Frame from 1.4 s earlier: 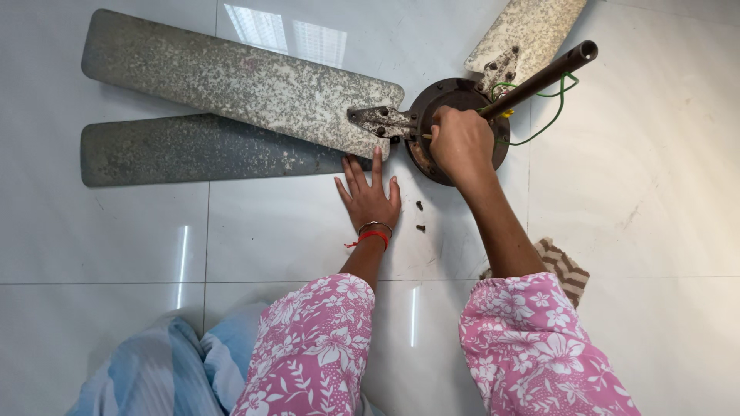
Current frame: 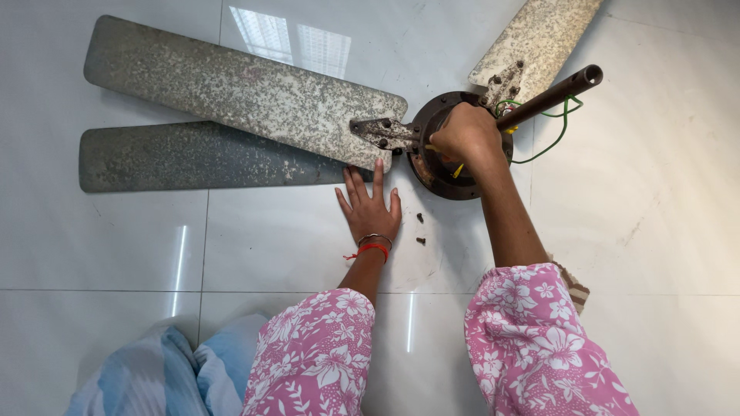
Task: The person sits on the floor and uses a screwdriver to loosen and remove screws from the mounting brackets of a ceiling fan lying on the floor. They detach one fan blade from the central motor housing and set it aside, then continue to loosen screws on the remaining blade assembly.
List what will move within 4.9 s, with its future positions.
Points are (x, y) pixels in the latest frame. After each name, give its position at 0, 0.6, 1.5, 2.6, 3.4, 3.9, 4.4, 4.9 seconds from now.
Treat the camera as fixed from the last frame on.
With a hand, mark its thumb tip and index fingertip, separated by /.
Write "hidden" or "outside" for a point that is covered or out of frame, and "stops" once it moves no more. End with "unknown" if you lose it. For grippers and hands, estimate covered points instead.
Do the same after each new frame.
yellow-handled screwdriver: (435, 148) (428, 170) (419, 197) (407, 209) stops
right hand: (442, 140)/(446, 149) (430, 152)/(439, 143) (411, 197)/(420, 191) (414, 152)/(415, 147) (411, 157)/(421, 149) stops

